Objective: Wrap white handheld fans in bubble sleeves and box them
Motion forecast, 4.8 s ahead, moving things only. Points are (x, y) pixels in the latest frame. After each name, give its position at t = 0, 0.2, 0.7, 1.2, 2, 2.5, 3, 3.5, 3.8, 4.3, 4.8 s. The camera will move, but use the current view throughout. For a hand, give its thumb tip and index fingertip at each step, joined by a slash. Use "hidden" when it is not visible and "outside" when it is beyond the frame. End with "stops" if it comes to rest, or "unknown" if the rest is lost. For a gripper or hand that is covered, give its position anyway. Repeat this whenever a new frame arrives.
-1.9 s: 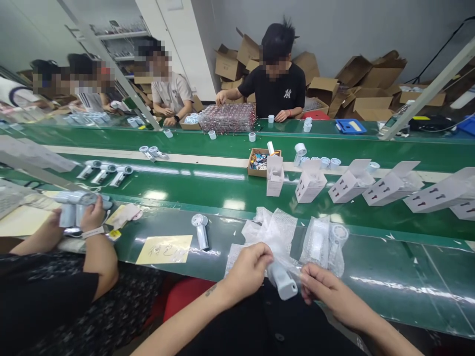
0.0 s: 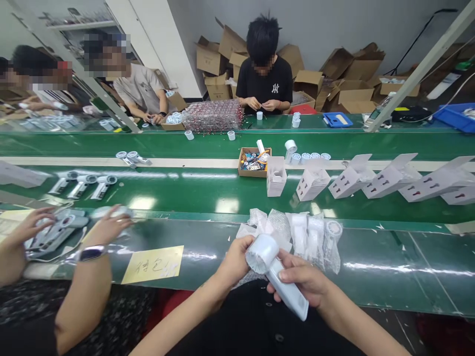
white handheld fan: (277, 274) (279, 274) (290, 278) (297, 268) (293, 273) (304, 262) (321, 273) (300, 290) (300, 295) stops
bubble wrap sleeve: hidden hidden hidden hidden hidden hidden hidden (256, 272) (260, 271) (266, 254) (271, 232)
bubble wrap sleeve: hidden (254, 259) (261, 250) (259, 234) (261, 239) (266, 246) (266, 246) hidden hidden hidden hidden
left hand: (264, 252)/(260, 253) (262, 253)/(260, 257) (265, 258)/(257, 262) (243, 226)/(238, 224) (272, 247)/(274, 251) (255, 226)/(254, 226) (280, 271)/(281, 270) (274, 262)/(269, 262) (281, 266)/(277, 264) (273, 251)/(268, 252) (263, 265)/(269, 263)
right hand: (283, 280)/(265, 255) (283, 277)/(270, 256) (295, 275)/(283, 262) (299, 256)/(291, 252) (295, 279)/(282, 253) (305, 254)/(296, 251) (316, 268)/(314, 260) (299, 285)/(286, 266) (305, 293)/(286, 268) (298, 288)/(290, 261) (293, 277)/(290, 261)

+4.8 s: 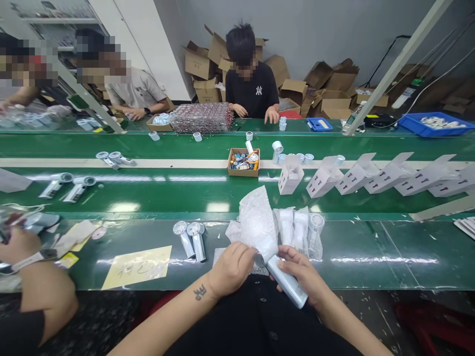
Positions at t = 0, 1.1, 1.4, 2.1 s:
white handheld fan: (280, 271) (300, 269) (283, 261) (326, 234)
white handheld fan: (197, 240) (197, 240) (197, 240) (224, 221)
bubble wrap sleeve: (258, 223) (296, 259) (276, 260) (328, 231)
left hand: (251, 253)/(257, 252) (277, 257)/(279, 256) (306, 293)/(315, 298) (227, 220)/(224, 232)
right hand: (278, 262)/(276, 249) (316, 268)/(318, 266) (302, 252)/(290, 253) (327, 239)/(333, 237)

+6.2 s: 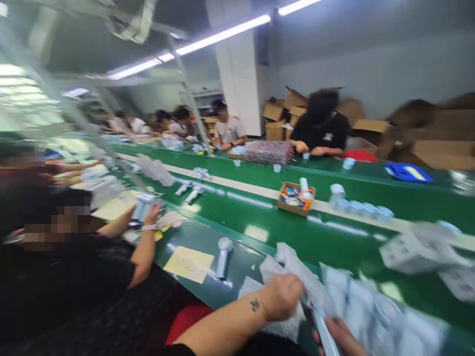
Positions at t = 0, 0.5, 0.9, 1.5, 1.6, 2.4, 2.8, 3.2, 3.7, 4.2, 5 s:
white handheld fan: hidden (325, 348) outside (348, 350) outside (317, 280) stops
white handheld fan: (223, 257) (223, 257) (223, 257) (223, 257) (223, 257) (234, 255) (335, 301) (355, 352) (345, 345) (311, 335) (333, 340)
bubble wrap sleeve: (301, 277) (306, 281) (310, 295) (343, 341) (328, 321) (318, 284) (317, 288) stops
bubble wrap sleeve: hidden hidden hidden hidden hidden (280, 273) (281, 275) (291, 278) (275, 270) (282, 278) (314, 265)
left hand: (302, 299)/(305, 299) (316, 310)/(321, 302) (327, 343)/(335, 345) (335, 331)/(355, 348) outside (239, 263)/(237, 273) (295, 287)/(297, 288) (285, 251)/(286, 255) (274, 271)/(268, 272) (289, 289)/(289, 296) (307, 315)/(319, 324)

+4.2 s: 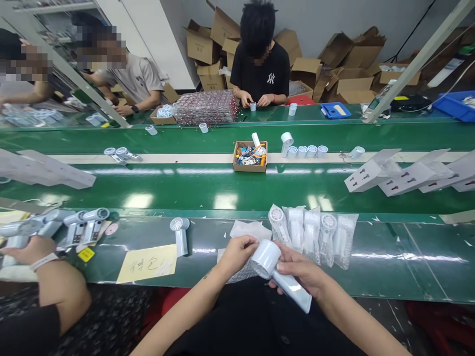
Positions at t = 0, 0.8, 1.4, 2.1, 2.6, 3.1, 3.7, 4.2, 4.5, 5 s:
white handheld fan: (280, 274) (298, 272) (308, 283) (285, 267) (295, 222) stops
white handheld fan: (180, 234) (180, 234) (180, 234) (180, 234) (181, 233) (294, 231) (306, 255) (279, 287) (278, 289) (274, 298)
bubble wrap sleeve: (249, 240) (273, 221) (262, 242) (278, 263) (294, 220) stops
bubble wrap sleeve: (234, 267) (234, 267) (234, 267) (234, 267) (234, 267) (242, 261) (241, 260) (243, 268) (242, 256) (218, 283)
left hand: (257, 245)/(258, 250) (275, 264)/(285, 266) (292, 271)/(294, 271) (316, 302)/(313, 295) (192, 236)/(188, 241) (269, 254)/(262, 263) (253, 265)/(251, 270) (249, 261)/(253, 264) (246, 282)/(254, 276) (252, 278)/(257, 275)
right hand: (278, 267)/(267, 249) (289, 254)/(289, 244) (294, 261)/(294, 267) (295, 256)/(288, 253) (290, 227)/(297, 211) (288, 224)/(290, 222) (301, 250)/(298, 242) (273, 287)/(265, 268) (269, 284)/(266, 265) (264, 277)/(267, 261)

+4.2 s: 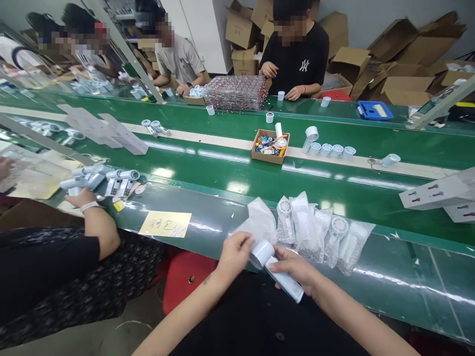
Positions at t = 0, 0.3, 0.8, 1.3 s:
white handheld fan: (275, 269) (274, 271) (269, 278) (274, 280)
bubble wrap sleeve: (247, 237) (249, 225) (226, 239) (257, 278)
left hand: (252, 240)/(254, 244) (246, 257)/(254, 254) (252, 255)/(257, 254) (260, 259)/(266, 258)
right hand: (270, 267)/(265, 250) (266, 264)/(267, 248) (263, 257)/(268, 246) (277, 268)/(279, 263)

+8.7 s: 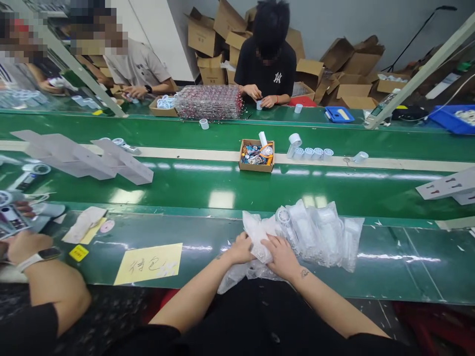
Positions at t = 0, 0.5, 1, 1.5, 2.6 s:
bunch of bubble wrap sleeves: (258, 242) (258, 245) (268, 252) (274, 232) (398, 248)
bubble wrap sleeve: (234, 275) (226, 272) (229, 245) (235, 232) (255, 240)
left hand: (262, 255)/(260, 236) (226, 265)/(222, 269) (233, 246)/(231, 241) (233, 228)/(230, 226) (256, 219)/(253, 226)
right hand: (267, 264)/(261, 243) (263, 270)/(258, 245) (268, 257)/(261, 218) (295, 209)/(297, 208) (431, 217)/(411, 200)

